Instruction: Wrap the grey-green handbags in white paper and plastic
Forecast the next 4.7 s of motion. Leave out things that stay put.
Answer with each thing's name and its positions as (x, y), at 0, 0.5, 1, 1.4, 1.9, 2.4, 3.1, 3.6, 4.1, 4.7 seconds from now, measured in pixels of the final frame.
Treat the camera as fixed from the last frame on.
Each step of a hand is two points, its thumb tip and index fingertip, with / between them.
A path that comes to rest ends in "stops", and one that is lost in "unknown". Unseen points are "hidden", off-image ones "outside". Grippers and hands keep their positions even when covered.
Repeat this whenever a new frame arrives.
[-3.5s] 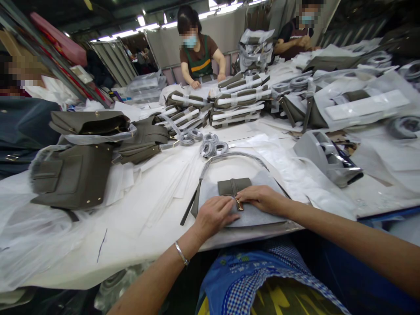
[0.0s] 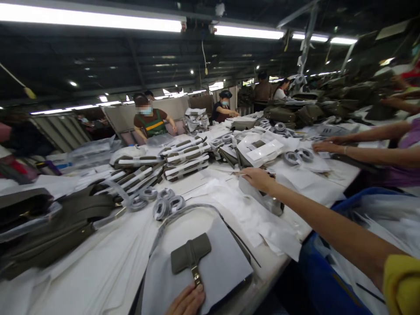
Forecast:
flat white foam pad: hidden hidden (200, 184) (191, 243) (188, 285) (189, 287) (196, 281) hidden hidden (204, 264)
right hand: (243, 176)/(239, 174) (219, 171)/(220, 167) (210, 180)/(201, 174) (210, 260)/(196, 245) (209, 293)/(190, 285) (209, 294)/(192, 284) (269, 298)/(254, 289) outside outside outside

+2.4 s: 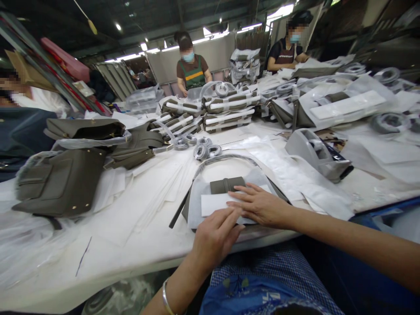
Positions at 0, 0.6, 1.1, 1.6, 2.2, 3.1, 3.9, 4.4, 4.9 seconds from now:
flat white foam pad: (226, 204) (231, 203) hidden hidden (240, 194) (235, 203) (236, 202) (235, 201) (228, 200)
left hand: (240, 226)/(242, 208) (234, 218)/(245, 203) unknown
right hand: (241, 214)/(228, 204) (306, 233)/(291, 222) unknown

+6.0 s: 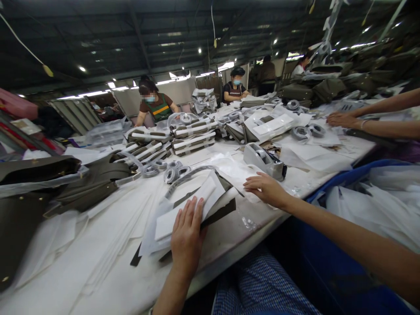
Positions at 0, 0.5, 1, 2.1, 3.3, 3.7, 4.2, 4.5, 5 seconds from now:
grey-green handbag in white wrap: (190, 208) (188, 208) (191, 211) (190, 223) (189, 213) stops
flat white foam pad: (188, 210) (187, 209) (192, 211) (199, 226) (194, 216) stops
thin translucent paper strip: (246, 182) (238, 241) (232, 249) (204, 178) (210, 201) (210, 201) (208, 187) (204, 181) (202, 185)
left hand: (197, 222)/(201, 200) (199, 221)/(201, 200) (204, 222)/(209, 204) (214, 238)/(218, 222) (207, 230)/(211, 216) (207, 230)/(213, 212) stops
right hand: (246, 192)/(243, 193) (229, 218)/(225, 204) (222, 220)/(208, 218) (197, 175)/(198, 176) (239, 246)/(231, 248) (234, 239)/(227, 232) (202, 187)/(190, 184) (196, 176)/(196, 179) (194, 182)/(190, 182)

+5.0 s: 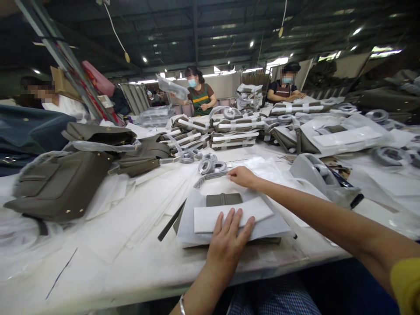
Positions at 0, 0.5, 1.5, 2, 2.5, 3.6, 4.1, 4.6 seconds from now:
thin translucent paper strip: (238, 186) (255, 203) (265, 225) (262, 224) (258, 216) (258, 210) stops
left hand: (245, 233)/(254, 219) (241, 229)/(251, 214) (247, 235)/(264, 222) stops
right hand: (230, 179)/(226, 178) (255, 191)/(248, 195) (280, 220)/(271, 225) (237, 197)/(239, 200) (278, 222)/(265, 213) outside/(289, 305) unknown

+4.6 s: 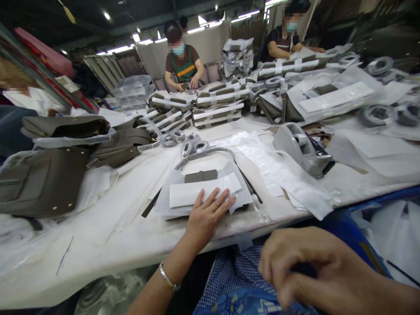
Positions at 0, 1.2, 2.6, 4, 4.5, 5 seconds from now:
thin translucent paper strip: (231, 185) (230, 187) (232, 202) (232, 194) stops

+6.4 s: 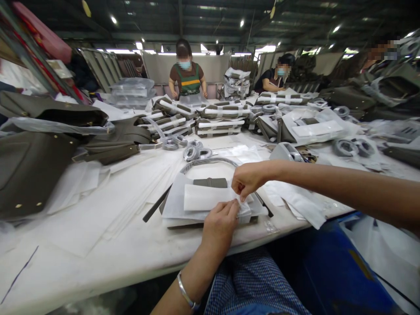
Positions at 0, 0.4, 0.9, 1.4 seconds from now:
right hand: (244, 200)/(241, 197) (241, 201)/(238, 197) (240, 196)/(237, 193) (235, 196)/(234, 185)

